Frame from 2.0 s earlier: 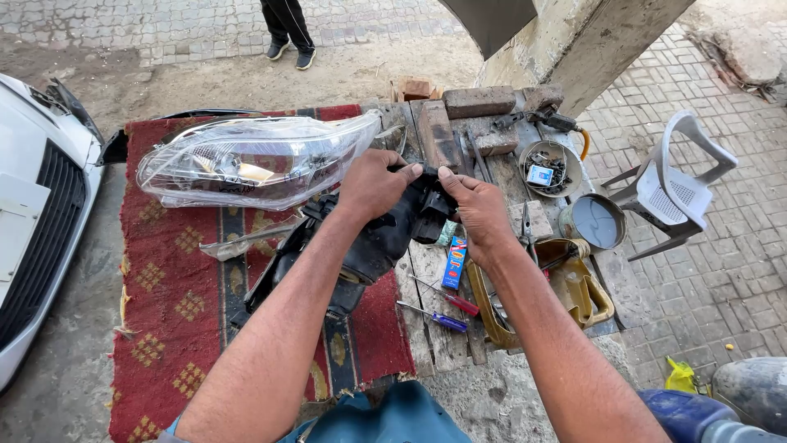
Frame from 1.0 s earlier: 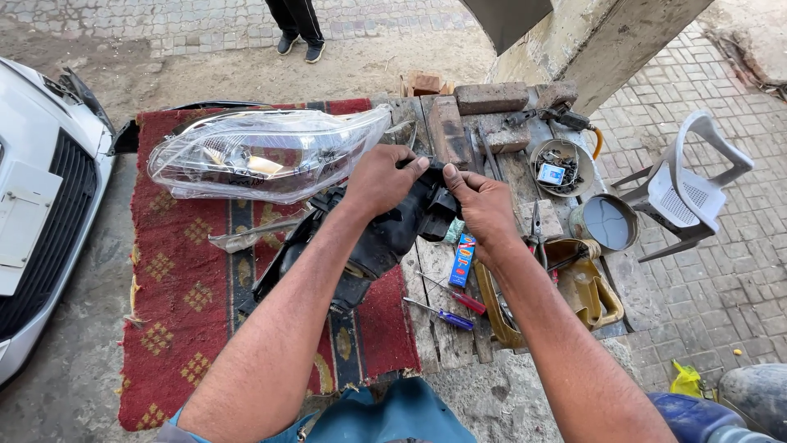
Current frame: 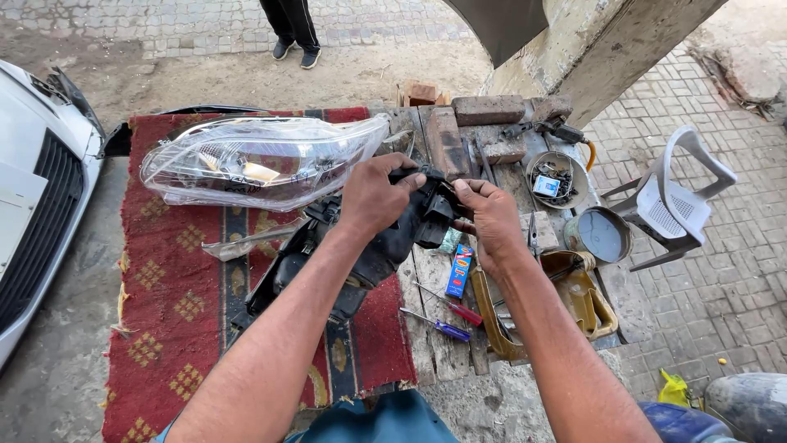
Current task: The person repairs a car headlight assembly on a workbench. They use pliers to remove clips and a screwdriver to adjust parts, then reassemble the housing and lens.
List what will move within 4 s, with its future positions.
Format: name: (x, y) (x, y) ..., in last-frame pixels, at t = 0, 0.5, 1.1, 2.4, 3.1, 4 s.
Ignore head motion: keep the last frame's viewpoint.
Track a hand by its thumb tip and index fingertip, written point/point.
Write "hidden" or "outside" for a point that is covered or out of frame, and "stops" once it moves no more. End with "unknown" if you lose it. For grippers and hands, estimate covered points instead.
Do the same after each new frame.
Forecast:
black headlight housing: (369, 253) (368, 259) (371, 258) (364, 255) (365, 258) (345, 306)
left hand: (422, 168)/(418, 165) (420, 164)/(411, 166) (412, 164)/(416, 178) (410, 172)/(406, 178) (418, 170)/(408, 172) (389, 189)/(385, 199)
right hand: (454, 180)/(453, 184) (449, 188)/(449, 179) (445, 191)/(446, 181) (447, 206)/(455, 181) (444, 200)/(450, 191) (405, 215)/(425, 201)

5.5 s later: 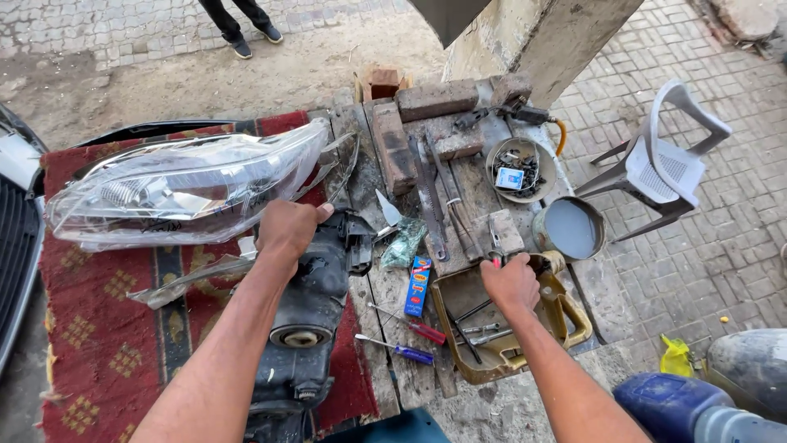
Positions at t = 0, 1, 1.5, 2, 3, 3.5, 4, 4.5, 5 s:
red-handled pliers: (498, 252) (514, 240) (517, 226) (491, 163) (472, 139) stops
left hand: (327, 215)/(309, 220) (317, 212)/(310, 223) (309, 212)/(307, 224) (321, 212)/(316, 222) stops
right hand: (484, 264)/(515, 267) (512, 258)/(522, 251) (524, 229)/(531, 230) (501, 179)/(502, 175) (486, 158)/(486, 155) (484, 156)/(481, 148) stops

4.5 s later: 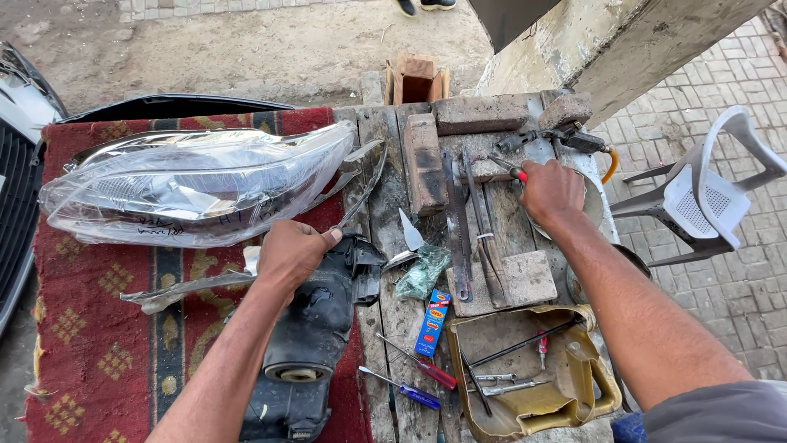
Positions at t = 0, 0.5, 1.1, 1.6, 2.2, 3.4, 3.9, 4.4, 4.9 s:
left hand: (332, 240)/(327, 251) (332, 239)/(325, 252) (332, 239)/(326, 252) (337, 234)/(302, 251) (340, 234)/(307, 250) (335, 242)/(329, 254) stops
right hand: (528, 191)/(522, 175) (529, 190)/(525, 174) (528, 182)/(522, 167) (503, 174)/(539, 180) (505, 173)/(542, 177) (508, 176)/(544, 171) stops

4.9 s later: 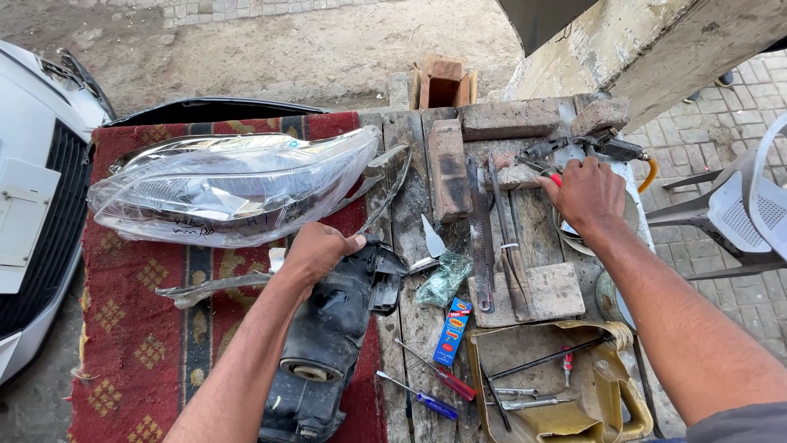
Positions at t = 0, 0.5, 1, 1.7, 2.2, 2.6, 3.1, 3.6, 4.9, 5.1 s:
red-handled pliers: (550, 174) (549, 173) (551, 174) (546, 188) (550, 202) (548, 202) (548, 203) (464, 239) (412, 273) (413, 272)
left hand: (355, 248)/(351, 256) (355, 245)/(351, 254) (356, 245)/(350, 253) (358, 244)/(354, 253) (357, 246)/(353, 254) (358, 247)/(355, 253) (357, 248)/(355, 254) (359, 241)/(350, 244) stops
right hand: (537, 182)/(575, 177) (536, 182)/(575, 177) (539, 181)/(577, 176) (546, 170)/(555, 198) (551, 166)/(552, 196) (551, 165)/(550, 196) (554, 167)/(550, 197) (463, 262)/(458, 239) (447, 289)/(419, 258) (446, 293)/(423, 262)

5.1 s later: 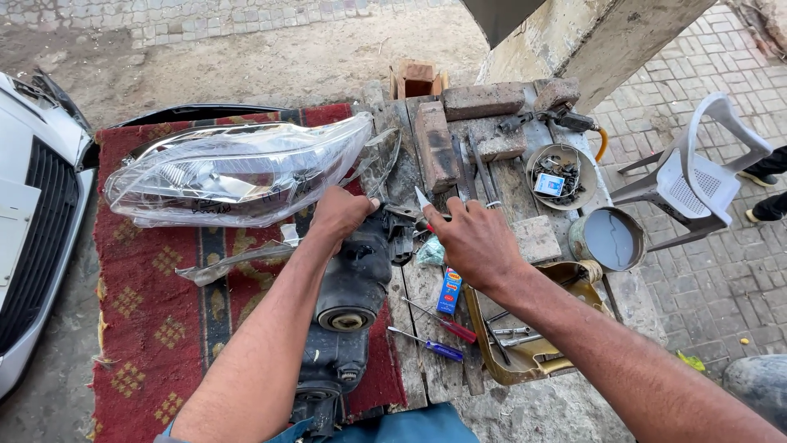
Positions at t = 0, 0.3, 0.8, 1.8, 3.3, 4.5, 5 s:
red-handled pliers: (423, 219) (422, 219) (420, 222) (418, 223) (544, 237) (533, 244) (533, 244)
left hand: (375, 210)/(362, 211) (375, 208)/(360, 209) (372, 211)/(359, 210) (371, 214)/(358, 211) (363, 212)/(351, 216) (376, 214)/(348, 221) (372, 214)/(363, 220)
right hand: (452, 233)/(430, 210) (450, 232)/(429, 208) (446, 236)/(428, 211) (446, 237)/(428, 211) (532, 253)/(551, 235) (559, 221)/(586, 206) (475, 196)/(480, 178)

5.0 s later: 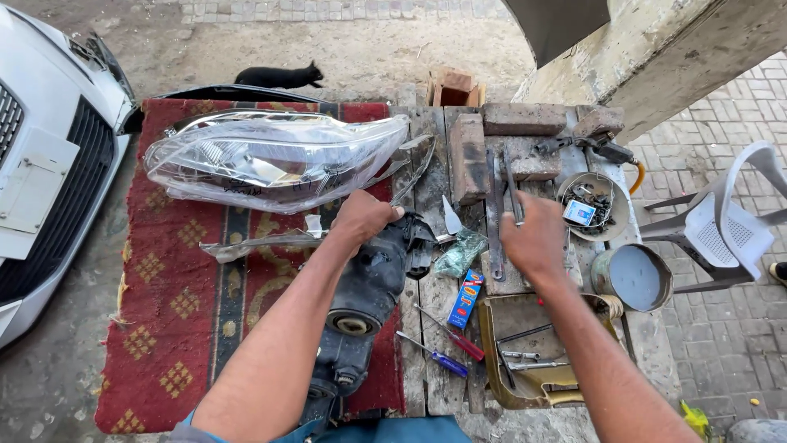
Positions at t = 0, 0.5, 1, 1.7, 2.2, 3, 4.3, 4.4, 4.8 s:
right hand: (505, 214)/(512, 195) (424, 235)/(407, 213) (427, 236)/(411, 207) (418, 251)/(408, 213) (423, 258)/(408, 216) (431, 246)/(416, 204) (427, 242)/(432, 227) (426, 236)/(429, 226) (409, 250)/(419, 231)

